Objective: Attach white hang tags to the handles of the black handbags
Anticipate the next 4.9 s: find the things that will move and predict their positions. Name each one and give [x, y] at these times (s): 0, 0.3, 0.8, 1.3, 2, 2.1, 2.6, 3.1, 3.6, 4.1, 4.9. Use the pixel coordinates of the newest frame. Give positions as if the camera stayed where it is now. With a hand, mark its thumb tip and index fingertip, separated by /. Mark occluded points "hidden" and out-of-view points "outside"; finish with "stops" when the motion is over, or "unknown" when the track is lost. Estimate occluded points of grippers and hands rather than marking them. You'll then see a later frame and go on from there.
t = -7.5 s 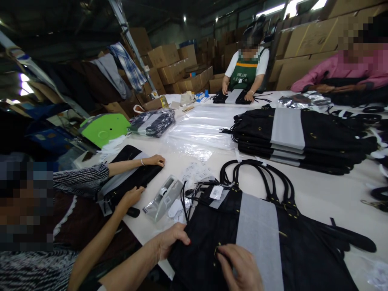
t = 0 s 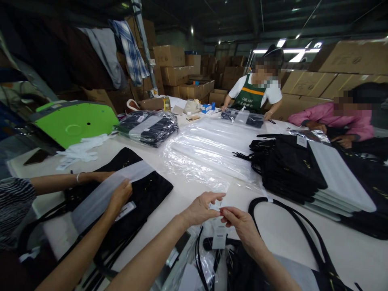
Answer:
long gray-white hang tag: [219, 232] [230, 222] [319, 285] outside outside outside outside outside outside outside outside
left hand: [219, 216]/[225, 196] [231, 237]/[235, 218] [244, 271]/[242, 276] [241, 265]/[249, 272] [257, 252]/[267, 254] [257, 253]/[268, 258] [252, 251]/[251, 260] [268, 276]/[271, 285] [268, 274]/[271, 283] [263, 271]/[269, 279] [257, 269]/[262, 273]
right hand: [223, 209]/[219, 210] [237, 209]/[234, 210] [321, 262]/[310, 258] outside outside [296, 288]/outside outside [277, 284]/[269, 289] [277, 277]/[273, 279] [274, 270]/[270, 277] [281, 274]/[274, 267]

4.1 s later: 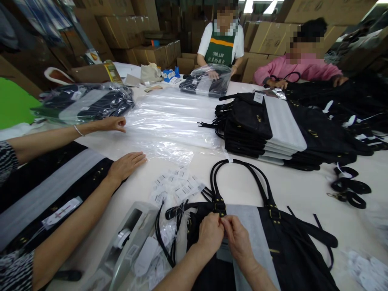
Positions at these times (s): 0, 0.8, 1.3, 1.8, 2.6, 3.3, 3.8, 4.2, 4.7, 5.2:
long gray-white hang tag: [224, 245] [221, 235] [222, 238] [222, 238] [224, 243] [222, 236] [221, 234] [222, 235] stops
left hand: [218, 221]/[223, 225] [213, 221]/[217, 223] [216, 221]/[218, 221] [221, 222]/[228, 222] [226, 220]/[231, 230] [226, 226]/[226, 219] [220, 223]/[221, 219] [222, 223]/[223, 229] [223, 222]/[225, 228] [220, 223]/[225, 226]
right hand: [223, 218]/[222, 224] [228, 220]/[225, 215] [226, 215]/[226, 217] [227, 214]/[225, 211] unknown

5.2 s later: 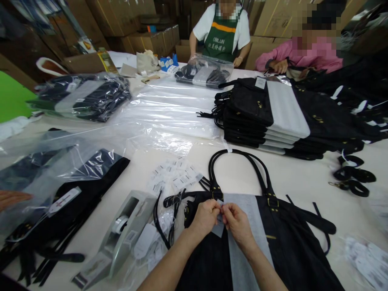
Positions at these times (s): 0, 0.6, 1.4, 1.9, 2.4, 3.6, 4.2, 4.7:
long gray-white hang tag: [218, 224] [220, 224] [223, 214] [216, 233] hidden hidden [207, 236] [207, 236]
white hang tag with string: hidden [371, 260] [371, 260] [371, 260] [371, 260] outside [285, 245] [266, 245]
left hand: [217, 211]/[221, 214] [218, 210]/[220, 213] [213, 204]/[213, 210] [203, 199]/[206, 197] [217, 218]/[220, 203] [218, 216]/[221, 202] [244, 228]/[242, 211] [233, 227]/[232, 232]
right hand: [222, 205]/[223, 212] [221, 202]/[220, 212] [219, 233]/[214, 216] [215, 242]/[206, 233] [250, 262]/[253, 250] outside/[387, 251] [278, 237]/[267, 225] [264, 247]/[255, 229]

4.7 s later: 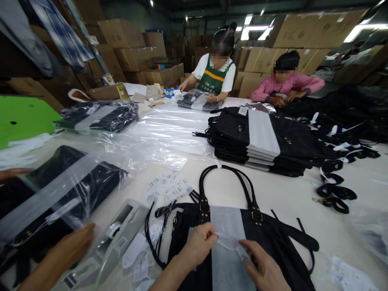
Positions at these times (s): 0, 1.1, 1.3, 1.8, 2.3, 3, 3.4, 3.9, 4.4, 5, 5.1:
white hang tag with string: [246, 256] [228, 234] [229, 234] [232, 240] [233, 242] [222, 242] [214, 237] [214, 235] [214, 234] [207, 226] [211, 225]
right hand: [243, 257]/[237, 241] [213, 214]/[212, 222] [214, 214]/[215, 223] [209, 208]/[210, 217] [209, 208]/[211, 217] [207, 212]/[207, 213] [200, 205]/[196, 202] [199, 203]/[196, 207] [201, 201]/[199, 205] [208, 220]/[211, 216] [208, 218]/[212, 219]

